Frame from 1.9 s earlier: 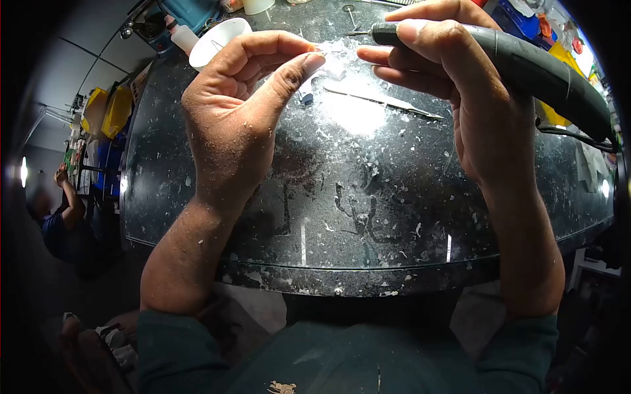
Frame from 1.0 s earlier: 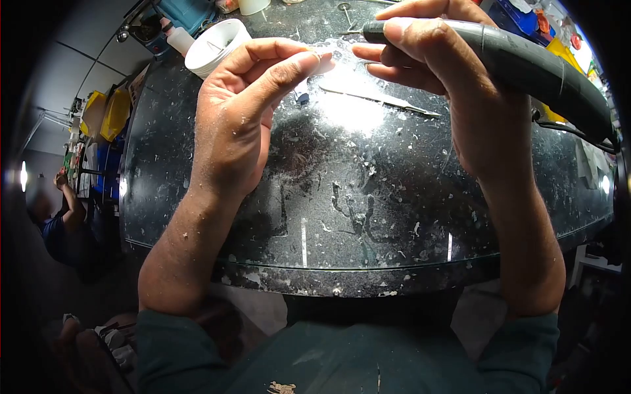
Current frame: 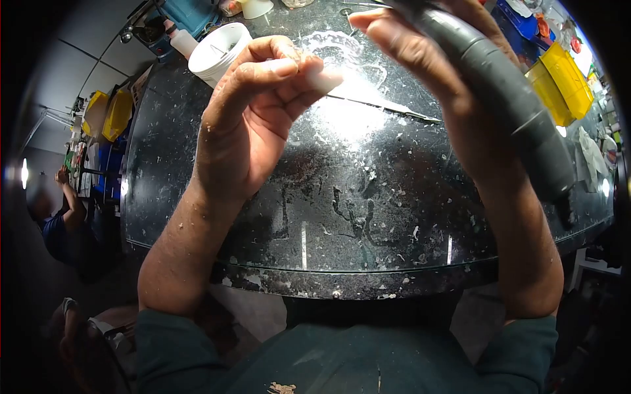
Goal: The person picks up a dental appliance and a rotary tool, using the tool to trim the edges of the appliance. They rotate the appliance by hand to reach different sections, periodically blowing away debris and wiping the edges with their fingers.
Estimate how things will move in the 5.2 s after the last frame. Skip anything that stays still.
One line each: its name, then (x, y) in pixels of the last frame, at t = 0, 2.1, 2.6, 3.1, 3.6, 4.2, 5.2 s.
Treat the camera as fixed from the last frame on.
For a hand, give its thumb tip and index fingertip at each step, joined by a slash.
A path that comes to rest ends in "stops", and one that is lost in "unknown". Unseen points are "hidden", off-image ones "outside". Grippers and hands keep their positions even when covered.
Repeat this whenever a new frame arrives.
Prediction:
clear plastic dental aligner: (330, 41) (335, 52) (336, 54) (341, 52) (341, 49) (346, 48) (338, 45)
dark grey rotary handpiece: (493, 79) hidden hidden hidden (519, 69) stops
left hand: (264, 66)/(288, 53) (305, 82)/(305, 53) (307, 86)/(307, 57) (309, 84)/(310, 57) (303, 75)/(307, 57) (308, 77)/(311, 57) (301, 75)/(302, 53)

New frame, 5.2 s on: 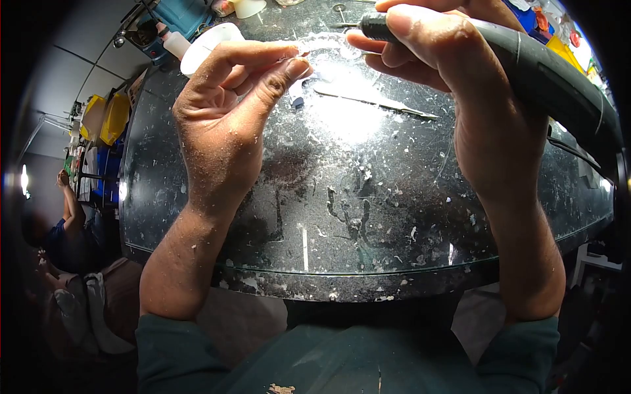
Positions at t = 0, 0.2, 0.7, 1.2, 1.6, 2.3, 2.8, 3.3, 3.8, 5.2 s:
clear plastic dental aligner: (323, 41) (323, 34) (318, 30) (309, 30) (308, 34) (309, 31) (310, 31) (312, 31) (315, 26) (312, 38)
dark grey rotary handpiece: (521, 59) (521, 60) (520, 67) (528, 68) (529, 70) (525, 70) (526, 71) (528, 72) (524, 68) (507, 60)
left hand: (289, 74)/(289, 52) (288, 72)/(289, 52) (289, 74)/(282, 40) (281, 81)/(267, 36) (284, 84)/(271, 39) (278, 81)/(271, 40) stops
right hand: (423, 7)/(396, 0) (420, 3)/outside (438, 4)/outside (452, 11)/outside (453, 15)/outside (450, 16)/outside (450, 16)/outside (450, 16)/outside (446, 14)/outside (452, 26)/(390, 14)

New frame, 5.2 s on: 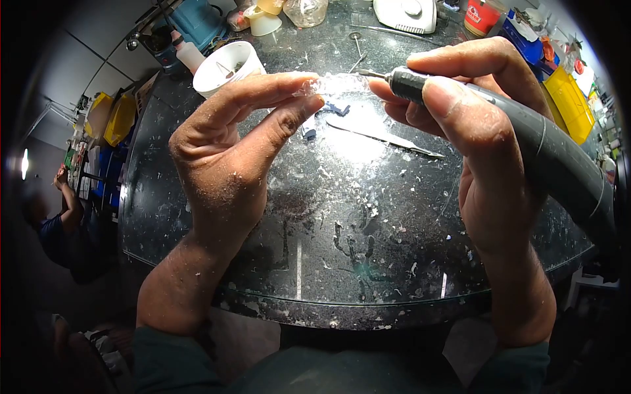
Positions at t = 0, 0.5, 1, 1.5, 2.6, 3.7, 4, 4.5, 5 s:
dark grey rotary handpiece: (525, 132) (523, 131) (528, 130) (527, 131) (520, 135) (524, 140) (517, 138) (457, 87) (490, 149)
left hand: (300, 117)/(299, 85) (303, 121)/(300, 85) (304, 124)/(305, 90) (299, 116)/(300, 82) (303, 122)/(305, 87) (308, 115)/(311, 87) (309, 117)/(310, 92) (319, 110)/(315, 92) (324, 112)/(321, 87)
right hand: (482, 97)/(421, 69) (449, 89)/(421, 68) (455, 78)/(425, 58) (451, 80)/(423, 59) (443, 93)/(419, 67) (439, 96)/(417, 65) (429, 93)/(410, 61) (454, 76)/(422, 53) (429, 107)/(423, 64)

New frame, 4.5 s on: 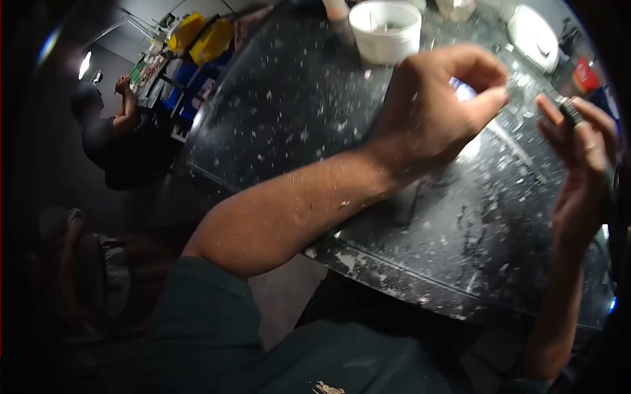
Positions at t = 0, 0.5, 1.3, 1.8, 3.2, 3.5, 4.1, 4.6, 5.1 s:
clear plastic dental aligner: (521, 87) (521, 87) (520, 66) (507, 54) (519, 72) (520, 78) (528, 83) (522, 76) (524, 97)
dark grey rotary handpiece: (584, 133) (596, 185) (606, 195) (601, 196) (603, 187) (604, 186) (605, 187) (609, 187) (594, 177)
left hand: (503, 99)/(500, 84) (499, 103)/(501, 82) (495, 78)/(496, 54) (484, 64)/(481, 44) (491, 85)/(493, 59) (490, 95)/(497, 64) (491, 96)/(499, 67) (492, 93)/(495, 64) (507, 95)/(516, 66)
right hand: (586, 126)/(568, 97) (575, 139)/(572, 107) (585, 140)/(584, 103) (573, 129)/(581, 104) (582, 139)/(578, 101) (583, 140)/(576, 100) (589, 133)/(578, 96) (593, 137)/(578, 96) (544, 130)/(556, 85)

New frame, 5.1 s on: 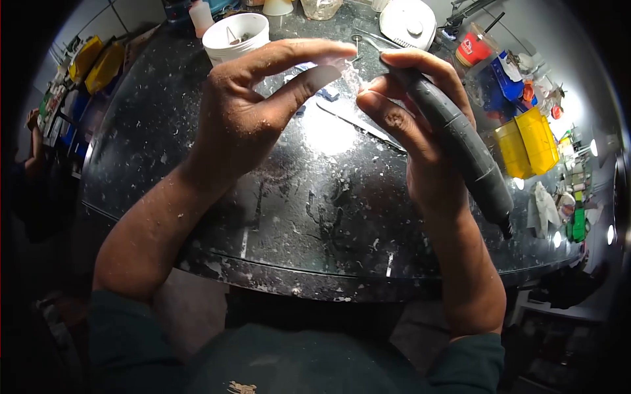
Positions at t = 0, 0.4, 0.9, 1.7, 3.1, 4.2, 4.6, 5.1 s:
clear plastic dental aligner: (349, 76) (354, 77) (350, 74) (355, 73) (359, 71) (372, 59) (373, 56) (369, 60)
dark grey rotary handpiece: (456, 133) (456, 129) (452, 144) (426, 150) (447, 143) (462, 152) (464, 151) (505, 141)
left hand: (330, 79)/(340, 48) (340, 101)/(347, 80) (324, 94)/(341, 63) (343, 87)/(346, 79) (324, 80)/(339, 53) (321, 84)/(331, 52) (326, 87)/(329, 58) (322, 82)/(323, 60)
right hand: (376, 102)/(392, 53) (390, 90)/(400, 59) (383, 106)/(424, 63) (363, 110)/(392, 68) (373, 90)/(417, 44) (401, 92)/(457, 66) (398, 92)/(445, 60) (459, 72)/(444, 41)

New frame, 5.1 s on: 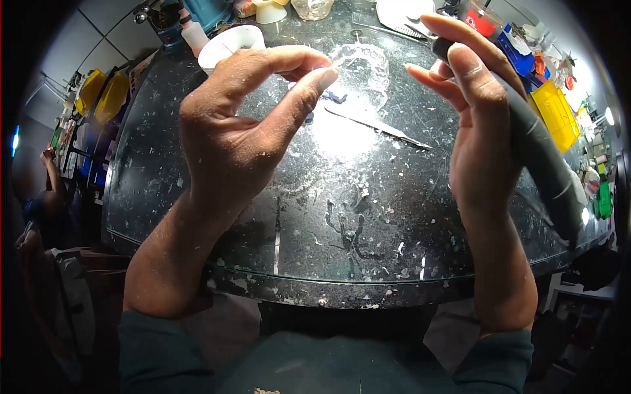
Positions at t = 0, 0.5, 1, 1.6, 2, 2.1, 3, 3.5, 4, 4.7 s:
clear plastic dental aligner: (364, 57) (373, 71) (379, 77) (378, 70) (383, 71) (381, 70) (378, 77) (381, 72) (378, 72) (371, 77)
dark grey rotary handpiece: (525, 128) (526, 110) (523, 111) (534, 117) (539, 119) (538, 119) (531, 117) (534, 120) (531, 119) (514, 117)
left hand: (318, 89)/(315, 66) (330, 97)/(331, 78) (328, 96)/(332, 80) (322, 90)/(326, 78) (325, 94)/(330, 80) (325, 93)/(330, 80) (325, 94)/(330, 82) (325, 96)/(327, 85) (326, 96)/(327, 85) (324, 93)/(331, 80)
right hand: (463, 56)/(441, 23) (456, 62)/(440, 54) (477, 67)/(457, 58) (482, 82)/(456, 69) (494, 68)/(462, 60) (485, 74)/(457, 66) (472, 70)/(441, 66) (494, 70)/(462, 61) (477, 68)/(450, 61) (447, 84)/(425, 69)

